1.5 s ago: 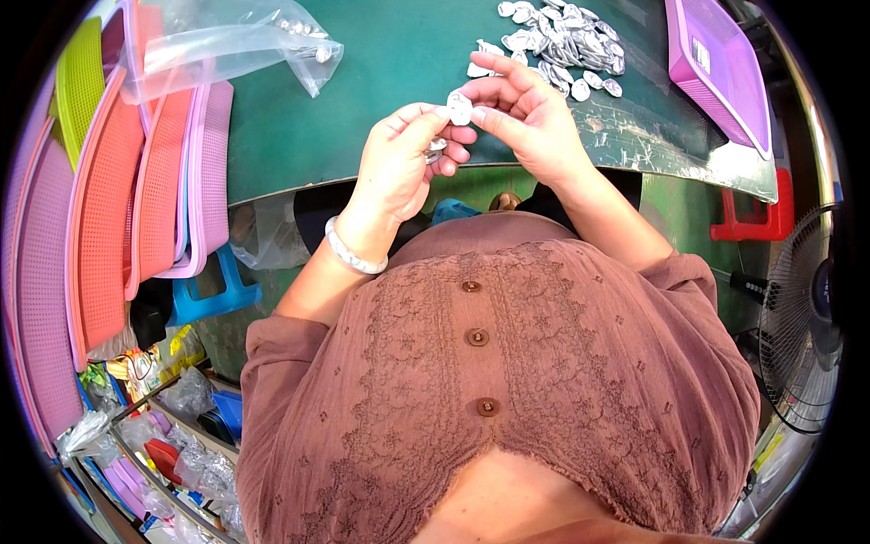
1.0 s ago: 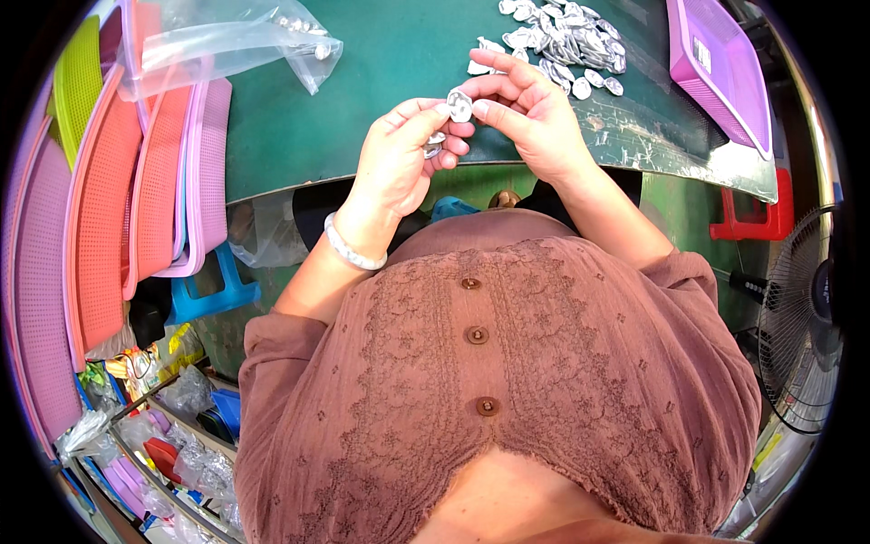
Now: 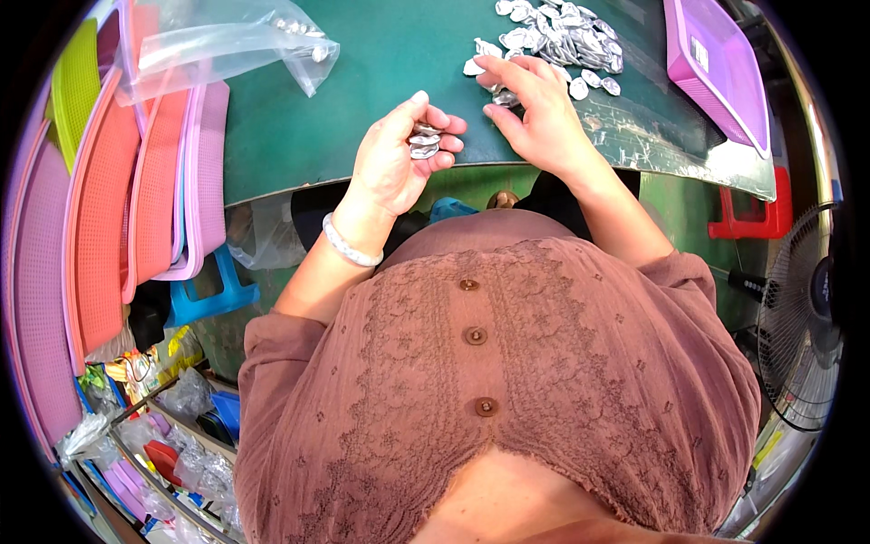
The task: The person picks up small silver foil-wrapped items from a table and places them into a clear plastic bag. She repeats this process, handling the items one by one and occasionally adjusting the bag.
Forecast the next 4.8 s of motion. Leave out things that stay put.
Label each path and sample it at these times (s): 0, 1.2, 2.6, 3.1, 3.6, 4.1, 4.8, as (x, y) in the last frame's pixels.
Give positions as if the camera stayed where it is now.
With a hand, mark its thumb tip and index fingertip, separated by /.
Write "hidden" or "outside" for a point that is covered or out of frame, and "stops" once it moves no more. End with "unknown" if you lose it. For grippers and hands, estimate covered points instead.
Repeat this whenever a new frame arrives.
silver oval piece: (504, 97) (467, 105) (454, 115) hidden hidden hidden hidden
silver oval piece: (474, 67) (474, 67) (474, 67) (474, 67) (455, 88) (456, 108) (455, 111)
left hand: (419, 102)/(444, 110) (445, 109)/(451, 114) (447, 116)/(446, 100) (430, 114)/(441, 108) (429, 106)/(438, 97) stops
right hand: (496, 107)/(481, 61) (480, 115)/(477, 31) (486, 99)/(488, 43) (484, 77)/(471, 33) (469, 87)/(459, 44) (469, 97)/(455, 60) (472, 118)/(458, 69)

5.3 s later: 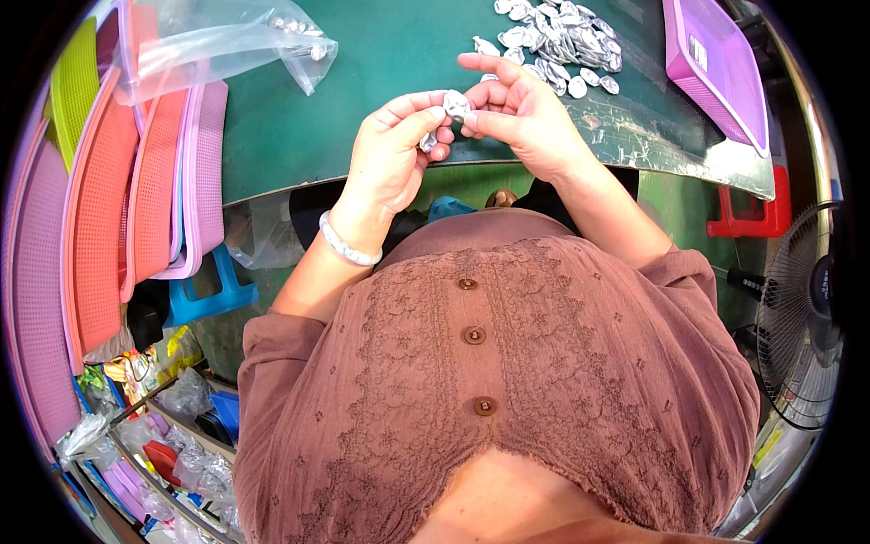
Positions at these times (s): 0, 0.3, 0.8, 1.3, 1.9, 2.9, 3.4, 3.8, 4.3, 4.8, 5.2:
silver oval piece: hidden hidden hidden hidden (492, 85) (457, 108) (459, 113) (458, 110) (459, 107) (457, 111) (456, 116)
left hand: (438, 106)/(449, 99) (439, 108)/(449, 99) (445, 106)/(449, 97) (443, 105)/(454, 94) (423, 100)/(441, 100) (438, 103)/(446, 111) (438, 104)/(447, 114) (436, 100)/(457, 124) (437, 101)/(449, 108) stops
right hand: (468, 117)/(459, 66) (470, 116)/(461, 63) (473, 113)/(467, 54) (468, 118)/(453, 63) (505, 94)/(499, 45) (481, 121)/(459, 58) (480, 112)/(463, 61) (480, 113)/(465, 61) (477, 105)/(466, 67) (475, 109)/(462, 73) (472, 115)/(461, 73)

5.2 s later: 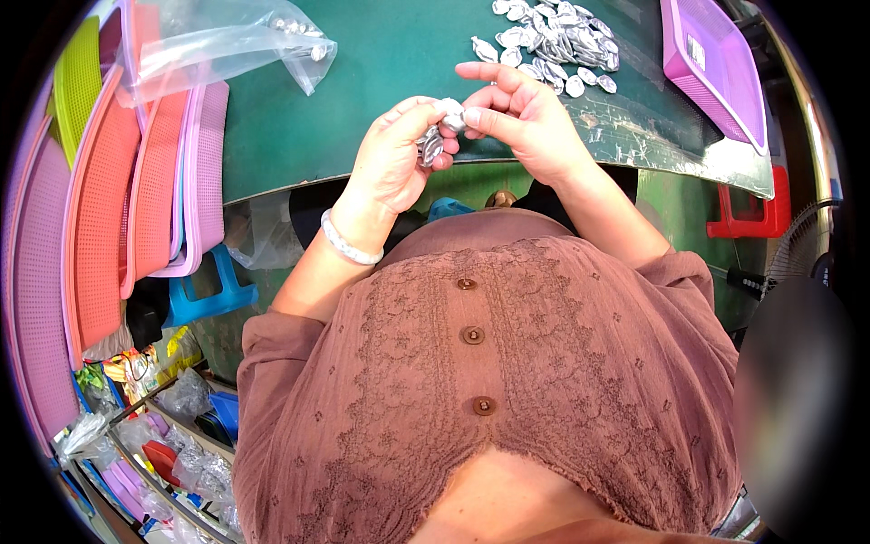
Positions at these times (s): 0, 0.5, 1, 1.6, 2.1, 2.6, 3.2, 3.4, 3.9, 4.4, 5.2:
clear plastic bag: (224, 45) (224, 45) (224, 45) (232, 43) (228, 38) (238, 20) (239, 33) (240, 27) (231, 33) stops
handful of silver oval pieces: (430, 146) (430, 137) (160, 75) hidden hidden (183, 17) (220, 38) (297, 37) stops
silver oval piece: (453, 116) (430, 115) (144, 27) hidden hidden hidden hidden hidden hidden hidden hidden
left hand: (436, 103)/(446, 109) (417, 97)/(421, 102) (132, 39)/(147, 12) (145, 82)/(153, 73) (151, 53)/(168, 46) outside (239, 8)/(253, 2) outside (399, 33)/outside (456, 82)/(473, 46) (474, 82)/(470, 64)
right hand: (469, 113)/(457, 73) (469, 119)/(460, 72) (474, 125)/(463, 94) (472, 130)/(460, 102) (469, 131)/(458, 103) (473, 129)/(461, 102) (471, 137)/(461, 107) (472, 139)/(461, 109) (474, 148)/(466, 116) (471, 164)/(463, 135) (477, 167)/(462, 136)

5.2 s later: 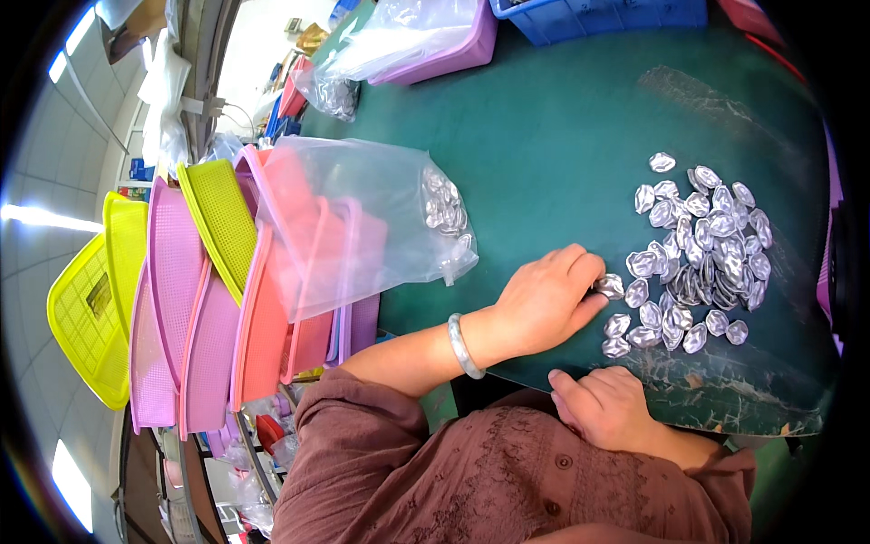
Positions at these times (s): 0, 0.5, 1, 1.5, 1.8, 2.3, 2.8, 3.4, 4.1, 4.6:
silver oval piece: (609, 286) (601, 274) (573, 286) (553, 346) (550, 358) (551, 360) (552, 353) (549, 360) stops
left hand: (600, 300)/(600, 278) (599, 291)/(597, 277) (574, 286)/(573, 281) (553, 344)/(570, 321) (551, 352)/(567, 339) (544, 349)/(556, 351) (541, 338)/(559, 344) (547, 341)/(557, 352) (541, 345)/(556, 356) (538, 340)/(556, 357)
right hand: (566, 401)/(558, 376) (569, 402)/(559, 374) (567, 378)/(564, 357) (581, 356)/(588, 324) (573, 358)/(581, 319) (573, 347)/(581, 307) (572, 347)/(580, 301) (570, 355)/(577, 308) stops

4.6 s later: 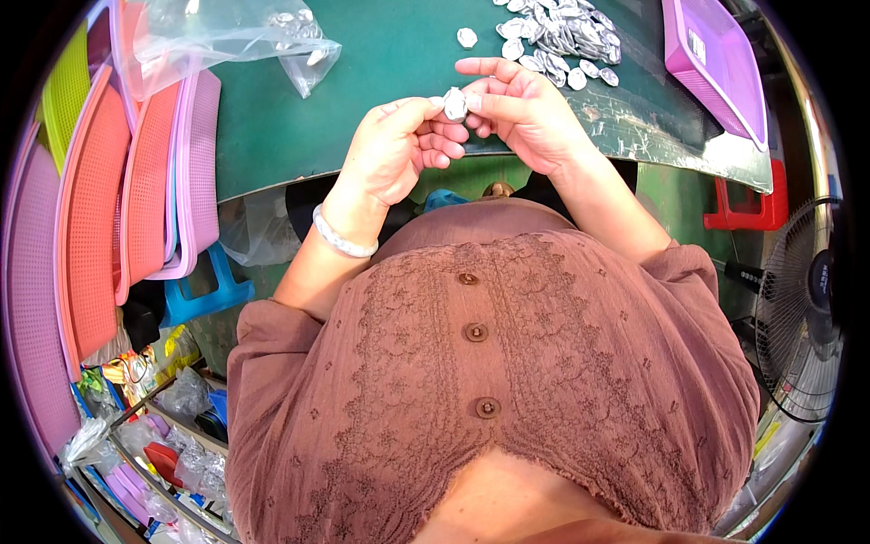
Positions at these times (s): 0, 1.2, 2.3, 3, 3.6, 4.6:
silver oval piece: (455, 103) (445, 104) hidden hidden (433, 179) (434, 167)
silver oval piece: (466, 38) (466, 38) (454, 121) (466, 154) (465, 129) (459, 133)
left hand: (432, 98)/(454, 113) (428, 104)/(446, 80) (417, 125)/(429, 122) (456, 165)/(465, 167) (446, 136)/(468, 146) (446, 130)/(469, 122)
right hand: (472, 96)/(459, 70) (498, 62)/(490, 21) (481, 124)/(440, 84) (487, 151)/(464, 79) (483, 126)/(479, 73) (484, 135)/(480, 66)

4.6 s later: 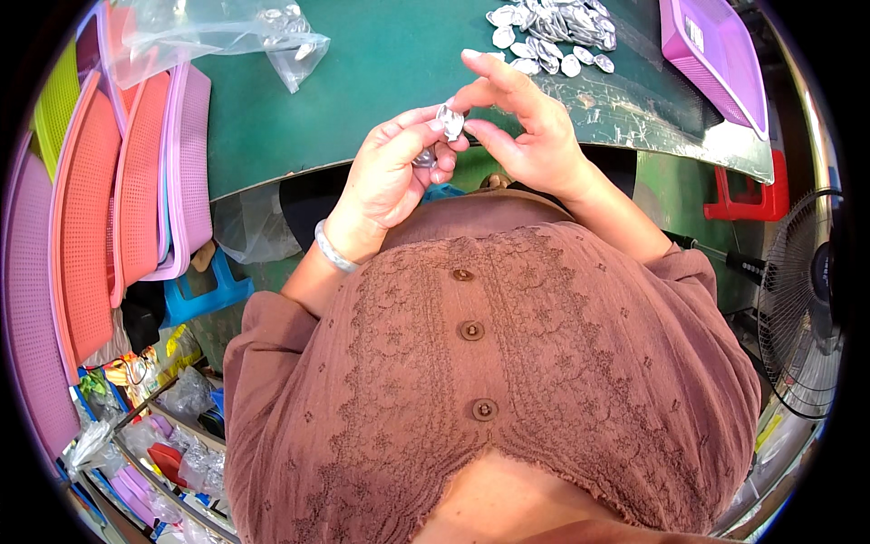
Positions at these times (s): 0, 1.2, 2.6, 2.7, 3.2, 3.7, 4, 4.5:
silver oval piece: hidden (497, 79) (463, 128) (462, 125) (464, 111) (453, 107) (455, 108) (424, 137)
silver oval piece: hidden (503, 82) (503, 82) (503, 82) (503, 82) (502, 84) (501, 85) (493, 111)
left hand: (435, 120)/(459, 112) (429, 111)/(431, 115) (444, 120)/(458, 126) (443, 117)/(453, 122) (447, 112)/(455, 108) (445, 105)/(460, 95) (436, 101)/(460, 96) (426, 101)/(443, 105)
right hand: (475, 124)/(468, 53) (510, 77)/(505, 27) (481, 138)/(474, 92) (482, 134)/(475, 81) (485, 119)/(484, 57) (476, 119)/(478, 51) (511, 95)/(507, 46) (502, 137)/(492, 76)

